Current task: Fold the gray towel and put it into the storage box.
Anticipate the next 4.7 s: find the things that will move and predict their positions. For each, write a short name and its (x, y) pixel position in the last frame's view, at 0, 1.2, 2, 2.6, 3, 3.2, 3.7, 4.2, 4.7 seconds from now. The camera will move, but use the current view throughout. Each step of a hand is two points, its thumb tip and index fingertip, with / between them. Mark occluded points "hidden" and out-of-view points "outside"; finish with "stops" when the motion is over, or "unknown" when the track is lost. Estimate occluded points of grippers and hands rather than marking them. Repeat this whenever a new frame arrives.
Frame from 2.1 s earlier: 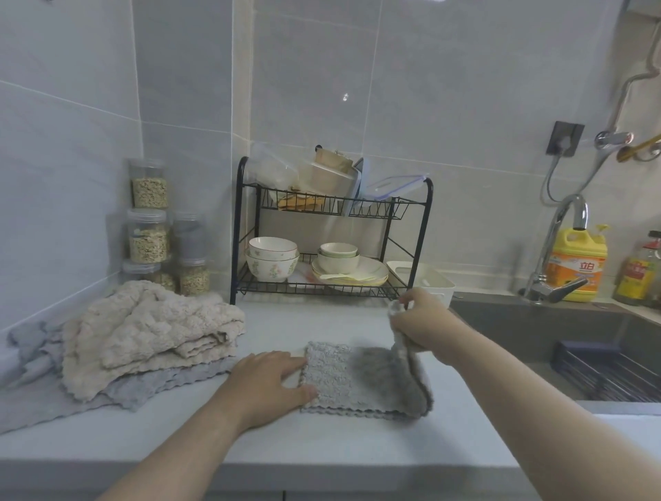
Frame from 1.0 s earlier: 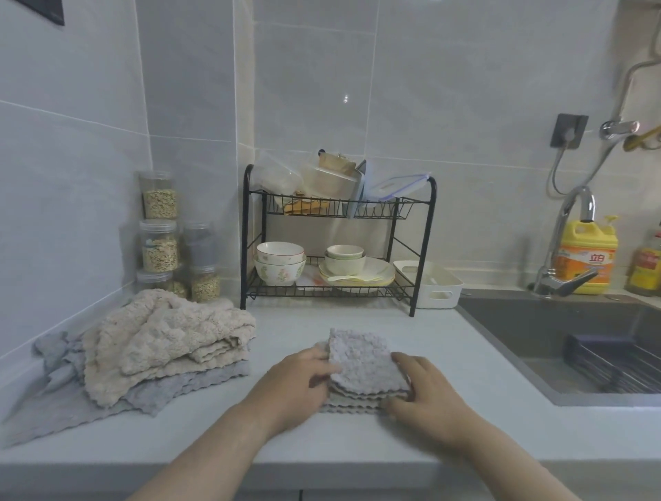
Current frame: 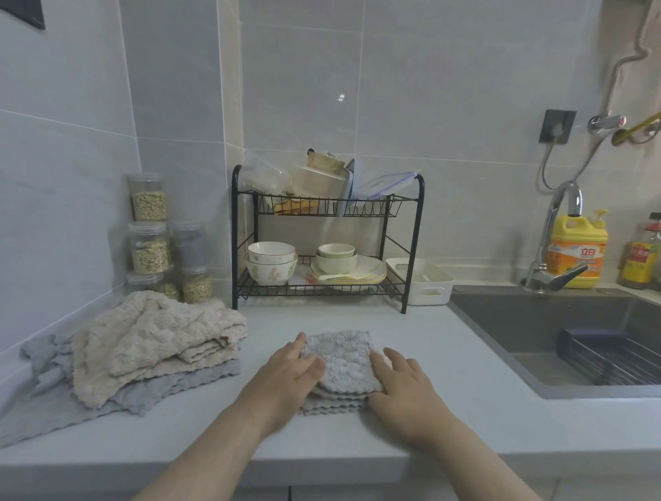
gray towel: (340, 370) (357, 374) (354, 349) (354, 357) (351, 352) (354, 349) (353, 344) (351, 275) (462, 135)
left hand: (326, 355)/(328, 353) (348, 363)/(346, 350) (325, 351)/(332, 335) (339, 347)/(330, 342) (326, 368)/(325, 347) (326, 362)/(324, 342) (323, 348)/(324, 335) (324, 283)/(327, 272) (427, 128)/(434, 134)
right hand: (374, 386)/(368, 349) (380, 370)/(370, 330) (380, 358)/(372, 336) (390, 327)/(372, 340) (382, 366)/(378, 341) (387, 364)/(384, 341) (384, 355)/(384, 335) (379, 280)/(379, 267) (501, 146)/(501, 133)

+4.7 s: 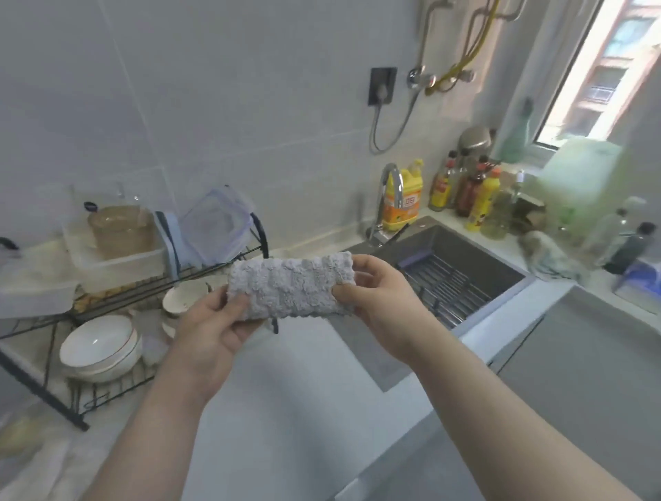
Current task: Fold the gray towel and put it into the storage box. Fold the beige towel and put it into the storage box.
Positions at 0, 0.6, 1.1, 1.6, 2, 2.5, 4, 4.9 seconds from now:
gray towel: (292, 287) outside outside outside outside outside outside outside
left hand: (251, 300)/(262, 285) outside outside outside outside outside outside outside
right hand: (332, 296)/(331, 270) outside outside outside outside outside outside outside

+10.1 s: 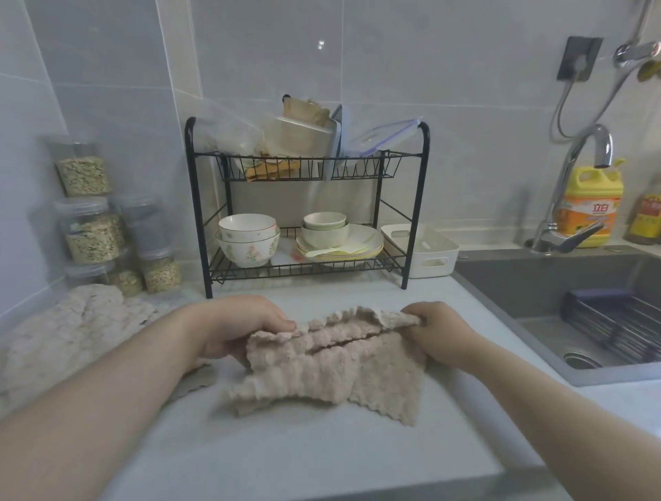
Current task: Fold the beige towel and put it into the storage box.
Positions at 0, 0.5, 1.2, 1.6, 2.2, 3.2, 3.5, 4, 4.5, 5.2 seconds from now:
beige towel: (336, 362) (317, 364) (331, 373) (327, 366) (334, 340) (327, 388) (338, 383) (335, 393) (305, 401) (286, 389)
left hand: (293, 337)/(287, 353) (268, 285)/(257, 301) (280, 336)/(287, 314) (276, 360)/(275, 335) (267, 309)/(259, 297) (252, 372)/(255, 339) (278, 393)/(279, 351) (303, 372)/(316, 359) (269, 380)/(284, 377) (268, 357)/(279, 329)
right hand: (409, 329)/(402, 335) (389, 300)/(403, 289) (378, 325)/(383, 323) (386, 348)/(382, 327) (405, 302)/(405, 301) (408, 351)/(421, 366) (431, 341)/(431, 323) (348, 300)/(339, 277) (306, 318)/(300, 305) (326, 349)/(326, 318)

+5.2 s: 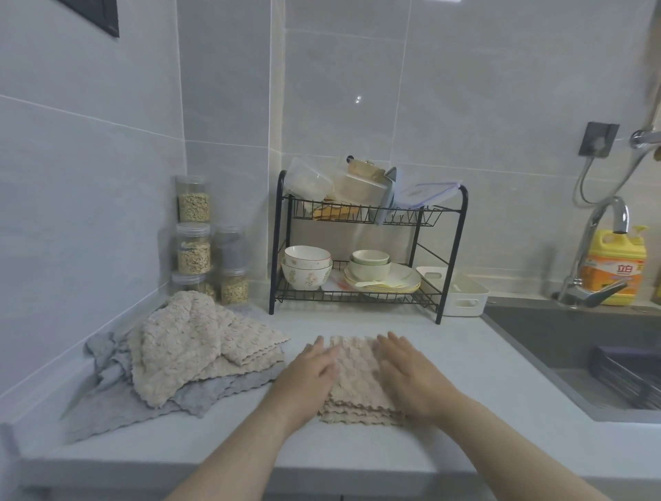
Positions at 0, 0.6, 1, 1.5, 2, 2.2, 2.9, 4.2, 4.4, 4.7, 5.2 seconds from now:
beige towel: (359, 380) (366, 383) (390, 373) (384, 374) (384, 369) (381, 366) (386, 373) (449, 267) (583, 210) outside hidden
left hand: (337, 359)/(343, 340) (346, 368)/(329, 349) (371, 376)/(365, 349) (370, 377)/(370, 349) (355, 368)/(364, 349) (353, 369)/(363, 347) (370, 379)/(359, 352) (419, 274)/(415, 262) (538, 233)/(545, 219) outside unknown
right hand: (382, 359)/(379, 336) (386, 374)/(404, 380) (414, 366)/(414, 349) (405, 378)/(403, 356) (410, 375)/(400, 363) (410, 369)/(400, 349) (416, 374)/(416, 346) (487, 269)/(486, 269) (634, 222)/(631, 213) outside unknown

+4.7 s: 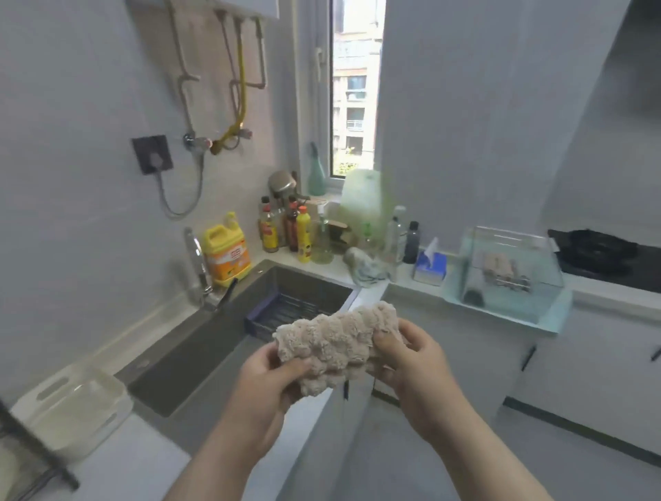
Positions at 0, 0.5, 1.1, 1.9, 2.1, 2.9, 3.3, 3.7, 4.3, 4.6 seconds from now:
beige towel: (337, 346) (521, 264) (520, 222) (498, 277) (494, 288) (490, 306) (491, 285) (493, 277) stops
left hand: (314, 368)/(314, 344) (512, 274)/(507, 256) (511, 214)/(506, 222) (483, 238)/(479, 238) (475, 248)/(476, 247) (473, 246)/(484, 235) (475, 243)/(486, 234) (473, 243)/(484, 236) (481, 212)/(480, 211) (502, 194)/(500, 191)
right hand: (374, 340)/(365, 326) (551, 272)/(543, 276) (536, 218)/(530, 216) unknown

